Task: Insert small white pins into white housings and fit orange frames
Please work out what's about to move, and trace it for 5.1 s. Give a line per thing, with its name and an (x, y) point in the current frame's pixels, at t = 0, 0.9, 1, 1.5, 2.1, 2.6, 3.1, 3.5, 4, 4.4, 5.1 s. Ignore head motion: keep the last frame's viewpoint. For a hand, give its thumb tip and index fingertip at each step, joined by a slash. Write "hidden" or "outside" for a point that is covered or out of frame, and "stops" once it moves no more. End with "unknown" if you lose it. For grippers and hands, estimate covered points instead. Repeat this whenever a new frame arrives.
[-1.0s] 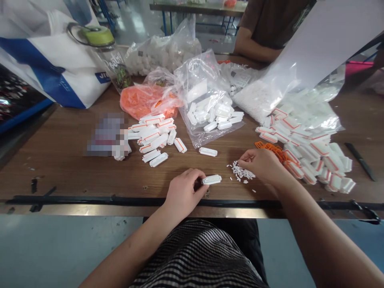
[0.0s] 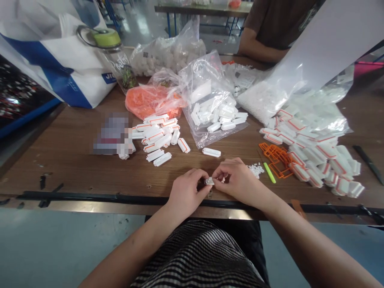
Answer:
right hand: (214, 179)/(215, 183) (243, 162)/(241, 166) (242, 162)/(240, 166) (244, 162)/(242, 168) (244, 159)/(243, 164) (244, 161)/(243, 167) (215, 179)/(217, 186) (212, 179)/(214, 184) (213, 184)/(207, 185) (241, 160)/(237, 163) (245, 158)/(243, 163)

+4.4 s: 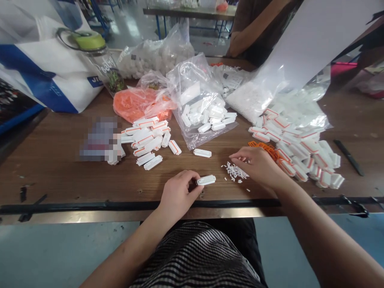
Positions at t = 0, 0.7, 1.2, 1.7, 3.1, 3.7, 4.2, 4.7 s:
right hand: (231, 160)/(228, 163) (235, 158)/(234, 163) (235, 159)/(232, 163) (234, 157)/(233, 164) (205, 179)/(207, 184) (229, 162)/(227, 166) stops

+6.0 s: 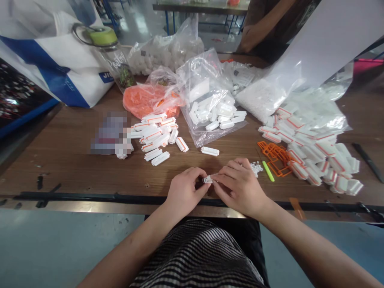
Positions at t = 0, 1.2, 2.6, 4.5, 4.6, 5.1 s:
left hand: (208, 184)/(206, 181) (206, 183)/(205, 179) (206, 183)/(206, 181) (206, 179)/(209, 174) (207, 178)/(210, 173) (214, 181)/(214, 173)
right hand: (214, 180)/(212, 182) (261, 155)/(264, 162) (242, 163)/(242, 167) (263, 160)/(263, 165) (263, 160)/(262, 166) (262, 159)/(260, 161)

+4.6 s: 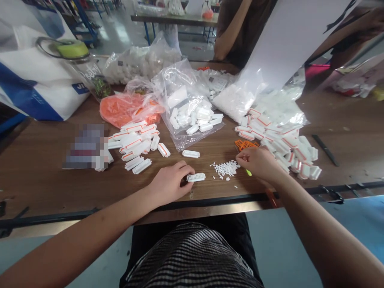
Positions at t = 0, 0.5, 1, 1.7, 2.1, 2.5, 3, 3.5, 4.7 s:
right hand: (239, 158)/(239, 164) (239, 157)/(238, 160) (234, 160)/(234, 163) (198, 174)/(199, 178) (197, 174)/(197, 177) (197, 174)/(198, 180) (198, 179)/(196, 182) (245, 166)/(244, 170) (243, 157)/(245, 166)

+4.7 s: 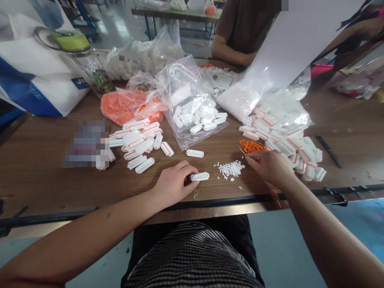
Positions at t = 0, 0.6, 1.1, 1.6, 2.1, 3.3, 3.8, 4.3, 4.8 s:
right hand: (248, 158)/(249, 166) (246, 158)/(245, 163) (204, 173)/(204, 179) (206, 175)/(204, 179) (241, 160)/(238, 163) (245, 161)/(242, 165) (211, 174)/(212, 179) (206, 172)/(207, 179) (207, 173)/(203, 177)

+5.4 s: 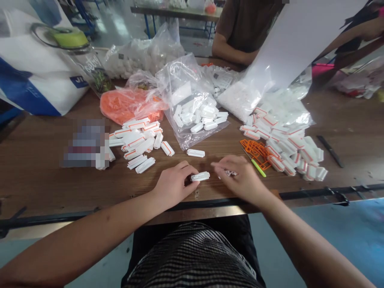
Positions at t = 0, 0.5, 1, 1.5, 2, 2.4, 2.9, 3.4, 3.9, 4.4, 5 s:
right hand: (218, 167)/(212, 169) (241, 155)/(241, 160) (244, 154)/(242, 156) (243, 155)/(244, 158) (243, 159)/(245, 161) (234, 159)/(236, 161) (204, 175)/(205, 181) (203, 177)/(204, 181) (209, 177)/(205, 179) (221, 162)/(221, 167) (222, 162)/(223, 166)

